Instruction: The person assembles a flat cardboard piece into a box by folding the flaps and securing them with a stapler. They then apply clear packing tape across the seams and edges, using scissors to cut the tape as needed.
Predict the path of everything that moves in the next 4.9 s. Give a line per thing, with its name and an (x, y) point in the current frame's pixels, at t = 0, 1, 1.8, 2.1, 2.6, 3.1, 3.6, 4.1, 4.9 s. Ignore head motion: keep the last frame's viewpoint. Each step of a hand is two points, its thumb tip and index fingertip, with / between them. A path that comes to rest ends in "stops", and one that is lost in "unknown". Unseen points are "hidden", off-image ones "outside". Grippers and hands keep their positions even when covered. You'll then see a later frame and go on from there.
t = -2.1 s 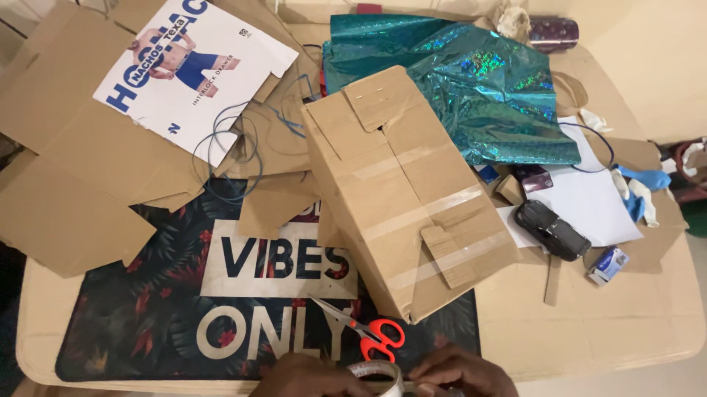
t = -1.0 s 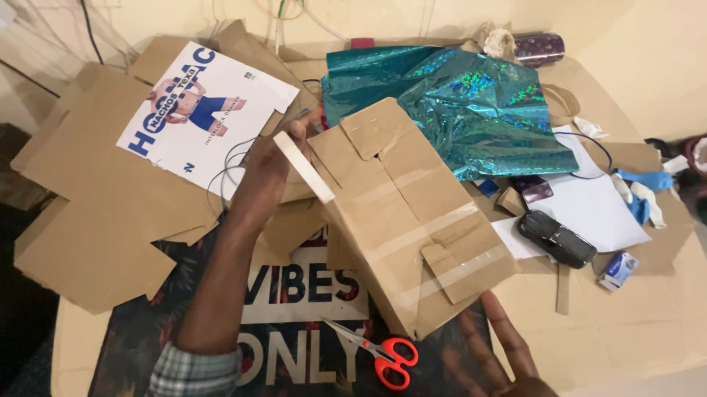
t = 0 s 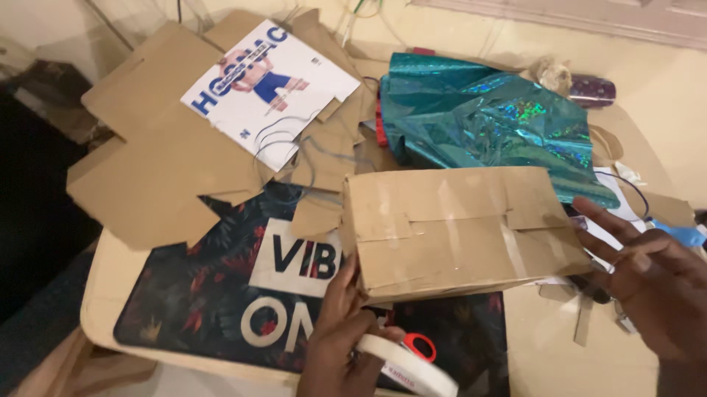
brown cardboard box: (458, 235) (457, 230) (457, 230) (457, 230) (457, 230) (450, 235) (459, 216) stops
roll of clear tape: (407, 366) (285, 207) (301, 202) (296, 203) (311, 227) (315, 235) (334, 245) (324, 251) (293, 251)
orange-handled scissors: (407, 343) (407, 343) (407, 343) (407, 343) (407, 343) (407, 343) (407, 343) (410, 351) (353, 305)
left hand: (395, 330)/(386, 336) (315, 205)/(284, 204) (331, 204)/(311, 199) (324, 205)/(305, 205) (330, 216)/(319, 232) (330, 225)/(329, 233) (323, 236)/(326, 249) (318, 260)/(323, 261) (306, 253)/(303, 248)
right hand: (637, 261)/(627, 267) (660, 167)/(636, 170) (640, 186)/(621, 188) (615, 198)/(601, 193) (539, 218)/(542, 205) (567, 246)/(541, 212) (507, 310)/(507, 306) (427, 380)/(421, 353) (339, 339)/(339, 302)

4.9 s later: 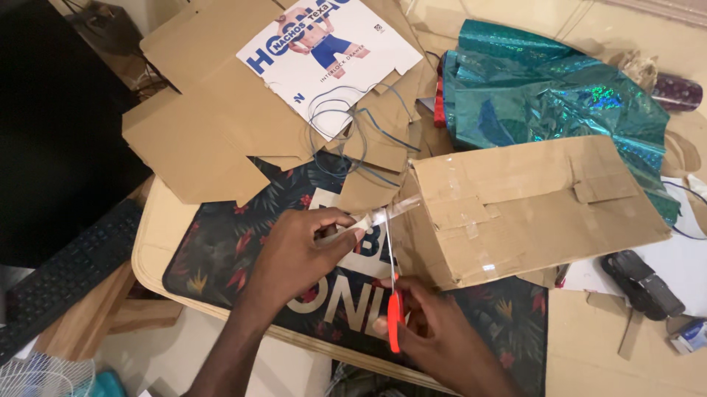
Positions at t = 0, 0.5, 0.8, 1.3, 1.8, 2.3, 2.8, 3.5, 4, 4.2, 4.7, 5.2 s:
roll of clear tape: (345, 232) (313, 237) (314, 239) (339, 281) (376, 328) (364, 270) (371, 241) (383, 251) (389, 249) (387, 259) (369, 261) (369, 260)
orange-handled scissors: (394, 292) (397, 314) (384, 312) (393, 312) (393, 312) (393, 312) (393, 312) (393, 312) (393, 312) (393, 312) (397, 314) (447, 368)
left hand: (360, 235)/(355, 229) (329, 239)/(323, 229) (325, 242)/(318, 231) (347, 281)/(346, 280) (394, 364)/(387, 339) (335, 278)/(335, 282) (385, 241)/(361, 251) (393, 246)/(380, 260) (406, 244)/(384, 264) (391, 245)/(383, 266) (375, 266)/(381, 269) (375, 263)/(374, 267)
right hand: (381, 325)/(381, 287) (404, 337)/(396, 301) (385, 350)/(378, 298) (386, 301)/(388, 261) (414, 334)/(416, 325) outside outside (686, 234)/(673, 203) (567, 324)/(552, 318) (437, 340)/(434, 319) (407, 333)/(404, 300) outside/(445, 364)

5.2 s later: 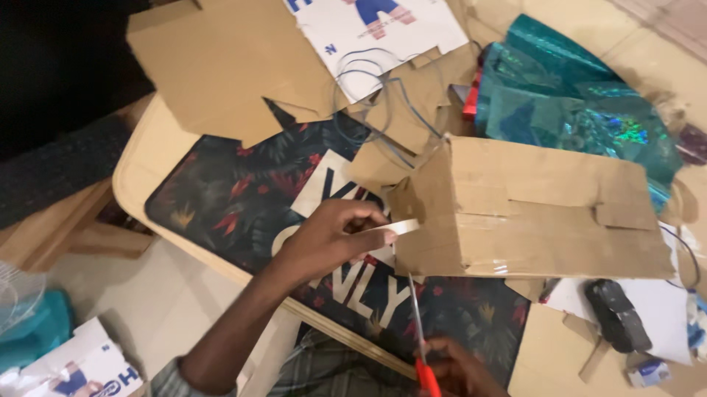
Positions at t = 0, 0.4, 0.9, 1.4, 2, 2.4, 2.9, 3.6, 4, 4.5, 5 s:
roll of clear tape: (387, 230) (362, 231) (361, 230) (334, 222) (331, 209) (298, 188) (311, 191) stops
orange-handled scissors: (421, 353) (419, 326) (402, 294) (380, 303) (389, 306) stops
left hand: (390, 235)/(384, 239) (377, 239)/(363, 239) (378, 233)/(365, 230) (349, 222)/(341, 219) (340, 217)/(336, 199) (337, 206)/(323, 175) (564, 276)/(556, 204) (558, 287)/(540, 208) (581, 267)/(564, 169) (546, 207)/(518, 124) (410, 180)/(421, 186)
right hand: (424, 381)/(420, 349) (409, 360)/(411, 316) (380, 322)/(389, 283) (398, 331)/(400, 293) (377, 370)/(372, 325) (508, 346)/(494, 328) (541, 301)/(582, 228) (571, 294)/(621, 225) (584, 266)/(630, 190) outside (655, 219)/(599, 202)

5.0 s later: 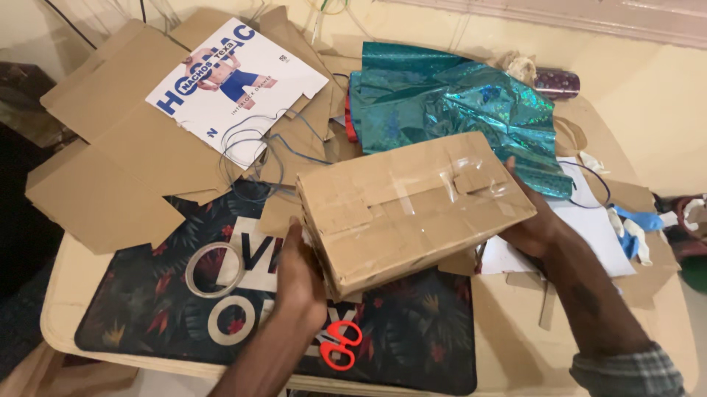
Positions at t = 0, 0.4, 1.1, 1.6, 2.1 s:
brown cardboard box: (411, 213) (408, 214) (415, 263) (416, 248) (413, 245)
left hand: (294, 225)/(316, 223) (296, 212)/(329, 204) (291, 253)/(322, 234) (287, 235)/(312, 196) (295, 245)/(316, 195)
right hand: (504, 173)/(469, 174) (503, 181)/(470, 183) (524, 223)/(496, 219) (535, 239)/(499, 225) (526, 261)/(498, 232)

